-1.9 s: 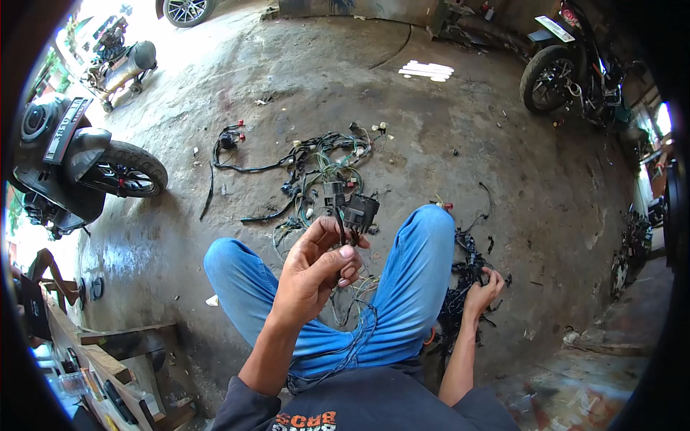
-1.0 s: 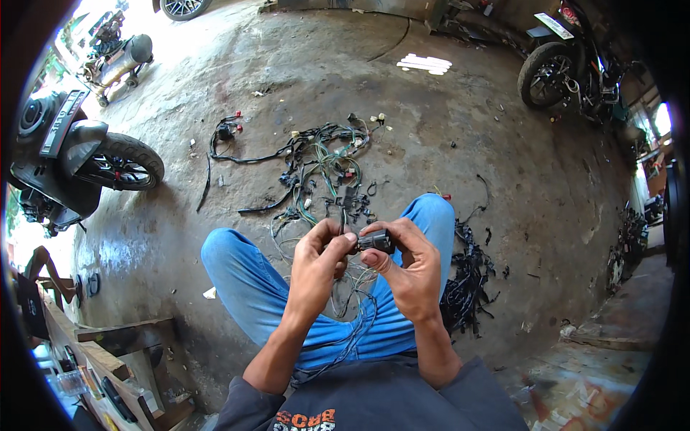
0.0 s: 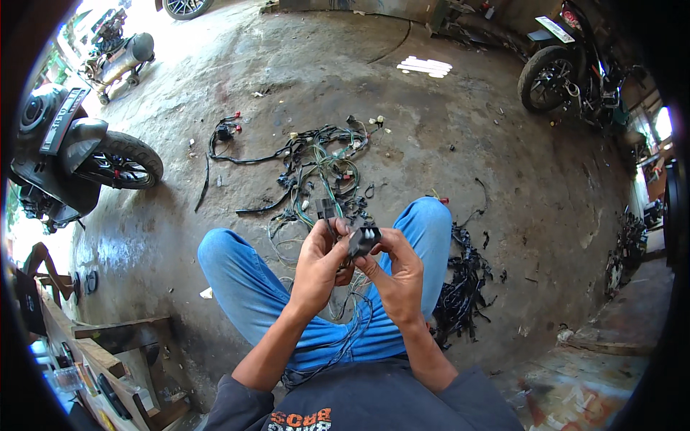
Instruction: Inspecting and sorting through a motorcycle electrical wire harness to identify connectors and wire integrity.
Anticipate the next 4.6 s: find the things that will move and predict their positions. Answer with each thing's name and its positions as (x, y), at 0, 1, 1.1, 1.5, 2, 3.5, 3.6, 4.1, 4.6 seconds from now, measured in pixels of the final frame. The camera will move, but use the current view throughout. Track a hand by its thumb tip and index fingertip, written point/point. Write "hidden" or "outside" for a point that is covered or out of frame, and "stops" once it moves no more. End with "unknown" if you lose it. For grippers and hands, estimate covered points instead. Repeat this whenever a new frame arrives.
wire harness with black connectors: (349, 244) (349, 233) (351, 233) (379, 261) (355, 234) (365, 249) (363, 241) (363, 233) (367, 240)
left hand: (352, 235)/(346, 232) (359, 234)/(356, 239) (364, 236)/(356, 240) (385, 264)/(378, 255) (364, 256)/(353, 237) (371, 250)/(374, 248) (365, 238)/(365, 236) (353, 231)/(358, 220) (354, 231)/(357, 227)
right hand: (357, 258)/(366, 234) (360, 257)/(364, 253) (366, 256)/(369, 253) (428, 209)/(429, 209) (494, 237)/(492, 243) (365, 258)/(372, 230) (373, 248)/(377, 223) (402, 227)/(395, 212) (363, 252)/(371, 216)

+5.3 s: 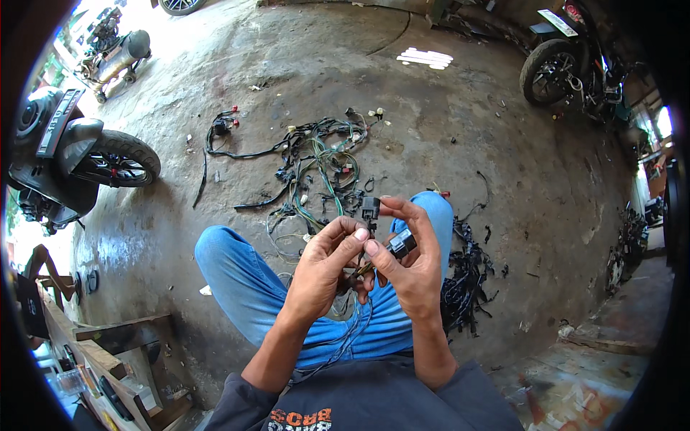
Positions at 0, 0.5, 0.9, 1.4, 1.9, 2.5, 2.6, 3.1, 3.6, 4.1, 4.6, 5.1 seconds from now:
wire harness with black connectors: (372, 242) (375, 244) (369, 240) (380, 244) (378, 247) (374, 249) (373, 253) (367, 262) (363, 242) (365, 234) (367, 251) (356, 251)
left hand: (360, 230)/(366, 234) (362, 234)/(376, 238) (355, 234)/(372, 235) (370, 244)/(375, 244) (372, 250)/(368, 249) (363, 250)/(359, 245) (361, 251)/(357, 246) (357, 248)/(372, 248) (351, 233)/(359, 233) (362, 240)/(354, 234) (357, 249)/(352, 243) (343, 242)/(338, 244)
right hand: (377, 240)/(393, 205) (429, 207)/(432, 193) (464, 192)/(468, 181) (384, 224)/(391, 198) (381, 243)/(389, 232) (381, 242)/(384, 229) (382, 245)/(386, 231) (364, 252)/(368, 236) (363, 251)/(368, 238) (371, 233)/(381, 231) (379, 246)/(370, 248) (403, 242)/(403, 218)

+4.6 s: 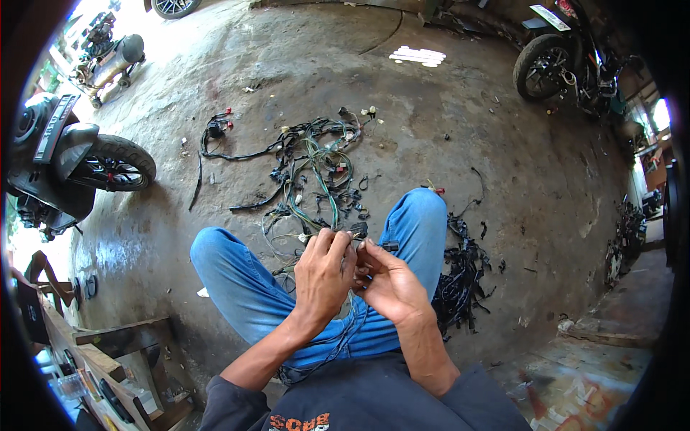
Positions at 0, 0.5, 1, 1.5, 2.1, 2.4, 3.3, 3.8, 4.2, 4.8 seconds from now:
wire harness with black connectors: (359, 248) (348, 248) (355, 260) (337, 254) (356, 258) (358, 266) (334, 257) (339, 254) (357, 270) (334, 264)
left hand: (349, 246)/(344, 240) (335, 239)/(331, 242) (345, 252)/(349, 256) (335, 225)/(343, 237) (356, 241)/(351, 238) (366, 263)/(350, 256) (325, 236)/(323, 237) (337, 233)/(348, 227) (358, 261)/(354, 248) (337, 238)/(334, 244)
right hand: (372, 243)/(362, 245) (394, 238)/(393, 214) (354, 249)/(346, 235) (343, 252)/(348, 247) (374, 248)/(377, 241) (387, 233)/(391, 226) (367, 250)/(365, 245) (349, 250)/(340, 257) (396, 237)/(392, 249) (368, 254)/(373, 267)

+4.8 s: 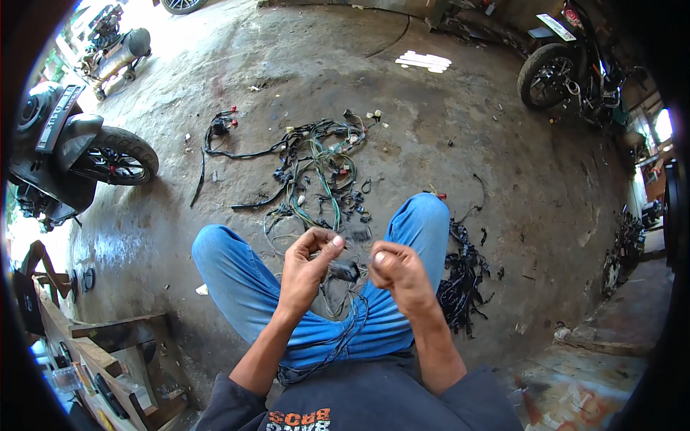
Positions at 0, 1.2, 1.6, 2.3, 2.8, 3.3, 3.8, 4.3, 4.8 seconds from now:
wire harness with black connectors: (337, 266) (329, 257) (351, 270) (345, 259) (352, 283) (347, 278) (345, 297) (351, 302) (333, 277)
strip of black tape: (363, 256) (347, 265) (377, 249) (368, 262) (388, 238) (386, 258) (386, 245) (394, 243) (400, 243)
left hand: (342, 241)/(338, 246) (334, 247)/(344, 243) (351, 251)/(349, 245) (353, 234)/(345, 240) (366, 283)/(354, 272) (361, 244)/(351, 262) (357, 281)/(350, 275) (362, 285)/(353, 281) (336, 250)/(328, 254)
right hand: (372, 258)/(376, 270) (353, 274)/(352, 280) (389, 250)/(389, 263) (382, 268)/(378, 277) (403, 214)/(398, 232) (412, 246)/(404, 259) (400, 224)/(395, 239) (417, 191)/(412, 208) (453, 200)/(441, 215)

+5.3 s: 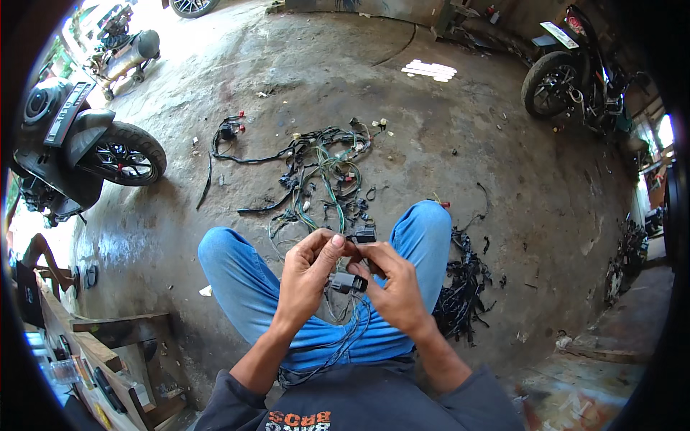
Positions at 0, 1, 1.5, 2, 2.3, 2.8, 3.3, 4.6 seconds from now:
wire harness with black connectors: (345, 264) (348, 267) (350, 276) (351, 287) (349, 276) (339, 261) (349, 267) (337, 254)
strip of black tape: (354, 252) (351, 258) (374, 251) (370, 260) (363, 260) (352, 259) (375, 240) (366, 244)
left hand: (339, 238)/(350, 245) (343, 240)/(339, 242) (355, 260)/(355, 248) (359, 284)/(357, 272) (354, 261)/(345, 259) (340, 239)/(336, 235) (353, 254)/(352, 249) (338, 239)/(337, 232)
right hand: (354, 268)/(359, 242) (360, 260)/(349, 267) (383, 250)/(414, 264) (373, 248)/(400, 255) (364, 242)/(375, 263) (358, 271)/(379, 292) (376, 235)/(404, 250) (396, 244)/(419, 270)

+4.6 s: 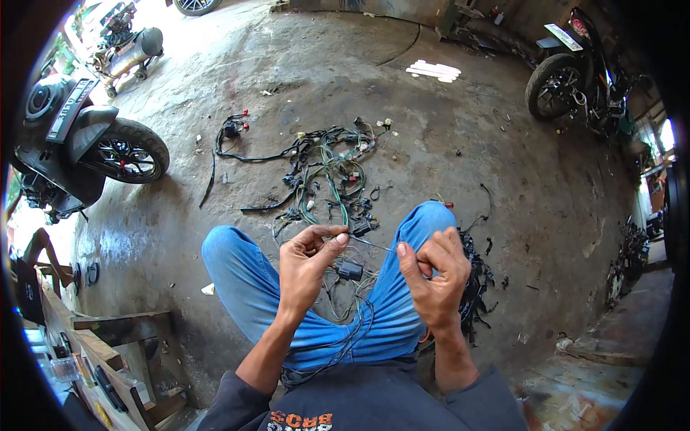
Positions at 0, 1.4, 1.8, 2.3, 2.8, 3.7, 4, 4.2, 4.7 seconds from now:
wire harness with black connectors: (345, 254) (297, 213) (345, 182) (355, 184) (359, 199) (302, 237) (365, 212) (375, 218) (372, 225)
strip of black tape: (375, 245) (524, 213) hidden hidden hidden hidden hidden hidden hidden
left hand: (346, 239)/(345, 232) (288, 200)/(292, 191) (331, 186)/(348, 166) (345, 186)/(352, 171) (343, 195)/(352, 181) (285, 209)/(307, 194) (339, 239)/(363, 225) (364, 260)/(371, 255) (352, 245)/(370, 257)
right hand: (404, 245)/(427, 272) (527, 245)/(526, 237) (474, 307)/(477, 298) (469, 295)/(471, 291) (366, 250)/(380, 221) (322, 276)/(338, 252) (350, 242)/(371, 223) (371, 234)/(381, 221) (383, 231)/(377, 222)

